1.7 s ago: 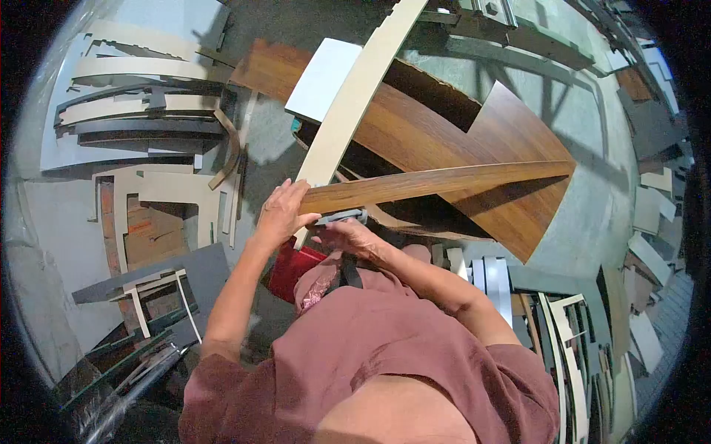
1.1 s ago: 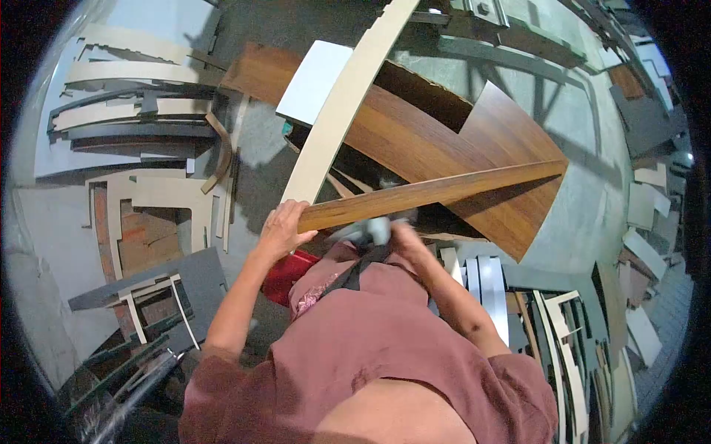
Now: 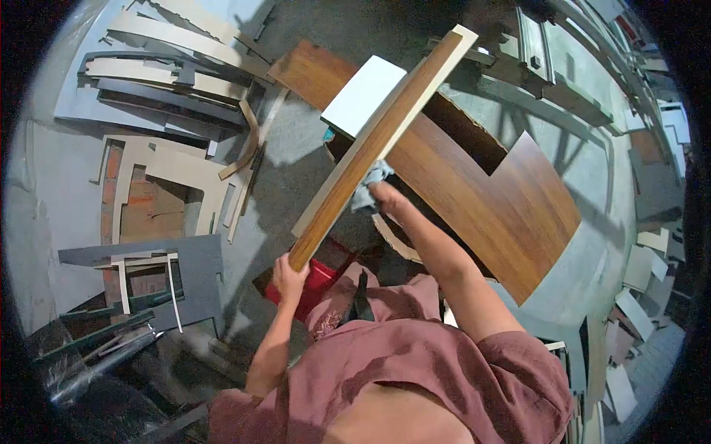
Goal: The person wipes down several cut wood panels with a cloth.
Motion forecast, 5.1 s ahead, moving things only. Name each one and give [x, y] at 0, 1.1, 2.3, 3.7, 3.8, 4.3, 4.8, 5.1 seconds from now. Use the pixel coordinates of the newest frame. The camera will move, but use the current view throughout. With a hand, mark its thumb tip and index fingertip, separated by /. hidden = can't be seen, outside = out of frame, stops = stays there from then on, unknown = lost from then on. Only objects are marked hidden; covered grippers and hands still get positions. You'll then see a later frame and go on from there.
light blue-grey cloth: [369, 186] [468, 300] [363, 370] [459, 417] [458, 417] [465, 416] [505, 400] [535, 388]
narrow brown wood-grain strip: [372, 147] [363, 107] [399, 88] stops
long dark grey panel: [500, 321] [500, 321] [500, 321] [524, 405] [525, 402] [526, 403] [532, 396] [534, 379]
left hand: [306, 263]/[289, 255] [297, 213]/[288, 190] [446, 224]/[452, 210] [423, 275]/[420, 267] [418, 272]/[416, 261] [440, 282]/[434, 271] [480, 339]/[480, 329] [505, 341]/[506, 332]
right hand: [362, 184]/[357, 185] [469, 308]/[464, 309] [359, 373]/[357, 376] [463, 423]/[463, 427] [462, 423]/[463, 426] [469, 421]/[469, 424] [505, 407]/[503, 412] [528, 397]/[533, 398]

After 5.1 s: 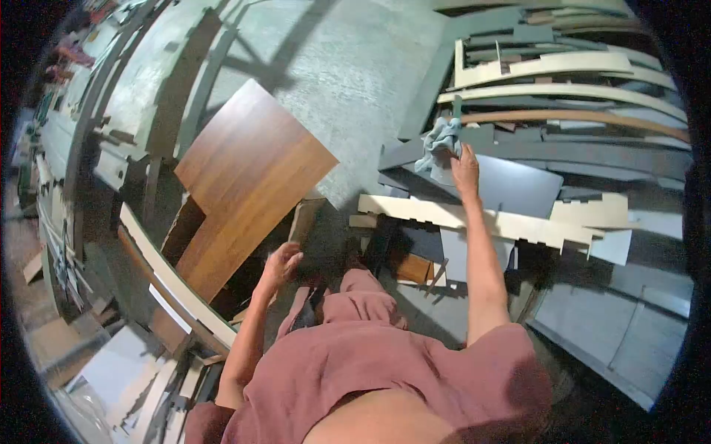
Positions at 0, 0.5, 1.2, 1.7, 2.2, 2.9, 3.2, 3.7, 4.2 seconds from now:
light blue-grey cloth: [440, 144] [390, 199] [415, 203] [275, 227] [215, 282] [184, 288] [193, 288] [182, 364] [178, 268]
long dark grey panel: [413, 158] [328, 223] [196, 311] [173, 195] [165, 324] [183, 313] [186, 309] [182, 305] [189, 302]
left hand: [300, 255]/[298, 247] [331, 198]/[341, 165] [168, 310]/[165, 247] [73, 309]/[71, 266] [143, 361]/[149, 353] [192, 375]/[204, 371] [194, 378]/[205, 378] [202, 373]/[207, 371] [197, 380]/[209, 378]
right hand: [454, 156]/[463, 142] [434, 196]/[404, 177] [392, 197]/[395, 170] [267, 211]/[265, 201] [212, 284]/[212, 274] [182, 299]/[181, 278] [187, 300]/[188, 279] [193, 369]/[184, 371] [191, 273]/[179, 266]

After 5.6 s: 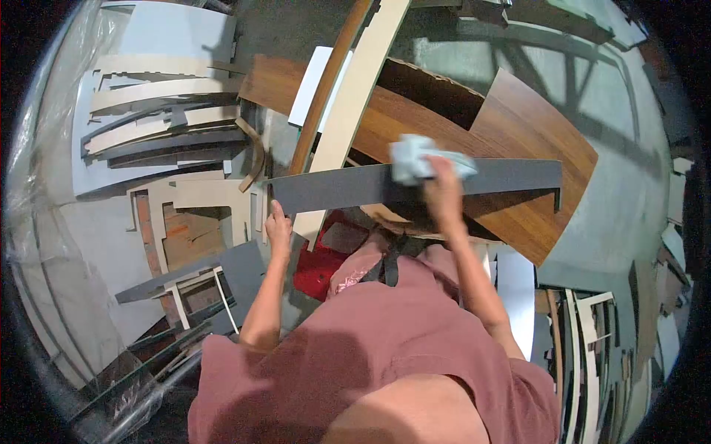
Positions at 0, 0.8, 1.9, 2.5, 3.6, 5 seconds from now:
light blue-grey cloth: [422, 160] [547, 220] [531, 162] [435, 222] [351, 132] [392, 340]
long dark grey panel: [411, 182] [431, 187] [449, 183] [426, 193] [329, 116] [357, 106]
left hand: [274, 203]/[286, 221] [274, 214]/[283, 236] [284, 221]/[289, 241] [291, 232]/[302, 245] [300, 219]/[313, 225] [433, 229]/[427, 227]
right hand: [435, 182]/[427, 157] [546, 222]/[547, 222] [550, 184]/[544, 172] [460, 205]/[449, 204] [347, 123]/[353, 128] [393, 341]/[391, 342]

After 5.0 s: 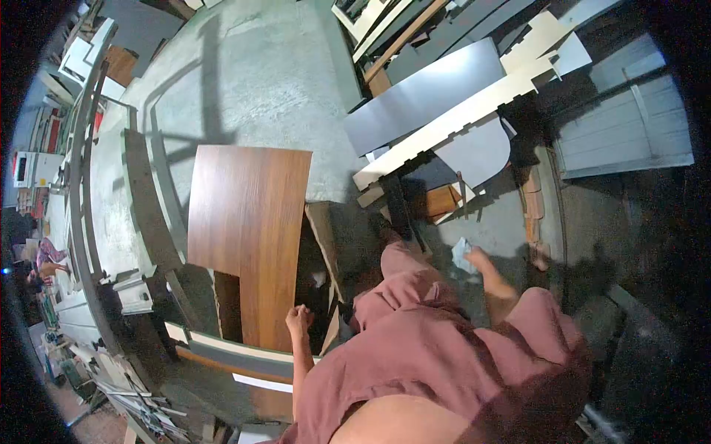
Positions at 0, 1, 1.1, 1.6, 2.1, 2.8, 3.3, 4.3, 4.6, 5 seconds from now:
light blue-grey cloth: [463, 255] [512, 104] [512, 103] [504, 91] [383, 91] [345, 141] [303, 97] [336, 178] [350, 186] [355, 183]
cream panel with notched edge: [461, 117] [457, 118] [458, 118] [458, 100] [357, 86] [305, 119] [270, 121] [264, 114] [278, 93] [287, 89]
left hand: [301, 304]/[303, 308] [308, 322]/[301, 328] [306, 318]/[301, 324] [325, 296]/[316, 302] [282, 178]/[201, 169] [298, 154]/[292, 136] [241, 147]/[207, 131] [264, 160]/[198, 124] [277, 148]/[205, 113] [310, 125]/[274, 125]
right hand: [463, 255]/[468, 253] [505, 110]/[511, 97] [504, 109]/[510, 97] [503, 81]/[502, 85] [376, 83]/[367, 79] [329, 141]/[321, 132] [306, 117]/[303, 104] [338, 202]/[335, 186] [341, 192]/[342, 183] [338, 183]/[339, 176]

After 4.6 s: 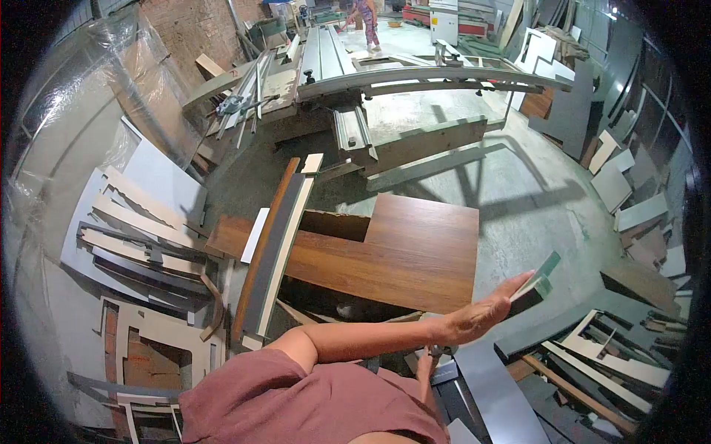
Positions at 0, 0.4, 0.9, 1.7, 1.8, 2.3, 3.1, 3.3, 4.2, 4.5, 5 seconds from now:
light blue-grey cloth: [438, 351] [438, 355] [448, 349] [467, 336] [479, 331] [496, 322] [445, 259] [371, 266] [455, 237] [455, 277] [385, 307]
cream panel with notched edge: [522, 294] [523, 298] [563, 294] [415, 193] [380, 204] [349, 282] [329, 326] [314, 314] [318, 317] [328, 325] [323, 325]
left hand: [505, 333]/[525, 279] [501, 331]/[503, 304] [530, 320]/[529, 314] [379, 170]/[392, 164] [311, 174]/[329, 159] [181, 237]/[174, 229] [205, 388]/[215, 377] [195, 369]/[205, 358] [193, 378]/[203, 366] [199, 388]/[209, 377] [206, 391]/[213, 379]
right hand: [433, 344]/[441, 344] [440, 341]/[446, 341] [477, 332]/[482, 328] [483, 333]/[481, 321] [494, 327]/[491, 315] [516, 317]/[509, 310] [437, 255]/[438, 264] [374, 275]/[377, 273] [451, 248]/[456, 246] [452, 284]/[449, 276] [385, 281]/[378, 288]

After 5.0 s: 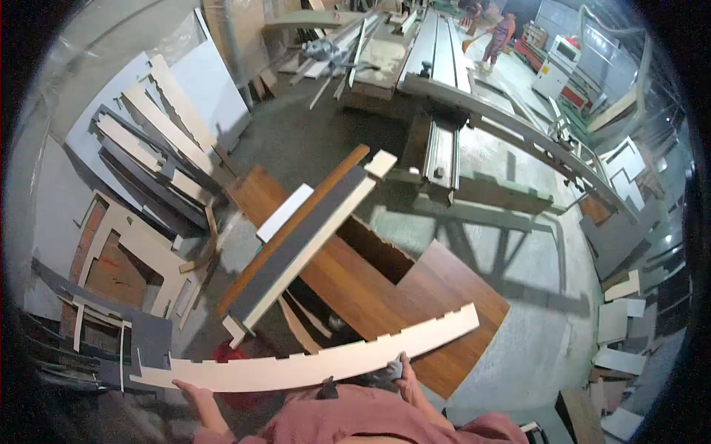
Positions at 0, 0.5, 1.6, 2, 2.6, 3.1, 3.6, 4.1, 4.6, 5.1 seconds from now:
light blue-grey cloth: [389, 372] [340, 315] [330, 236] [366, 295] [414, 353] [386, 326] [351, 332] [347, 383] [344, 421] outside
cream panel with notched edge: [322, 366] [280, 323] [289, 228] [293, 236] [298, 238] stops
left hand: [174, 379]/[184, 364] [180, 401]/[189, 395] [225, 326]/[236, 320] [229, 323]/[240, 317] [245, 307]/[255, 302] [340, 303]/[348, 311] [338, 308]/[342, 317] [312, 306]/[311, 312] [338, 318]/[333, 325] [319, 330]/[313, 336]
right hand: [402, 349]/[391, 348] [343, 291]/[337, 296] [339, 225]/[335, 229] [382, 284]/[376, 285] [431, 345]/[424, 343] [407, 337]/[403, 331] [369, 338]/[365, 331] [357, 434]/[358, 431] [342, 429]/[344, 429] [347, 440]/[350, 440]

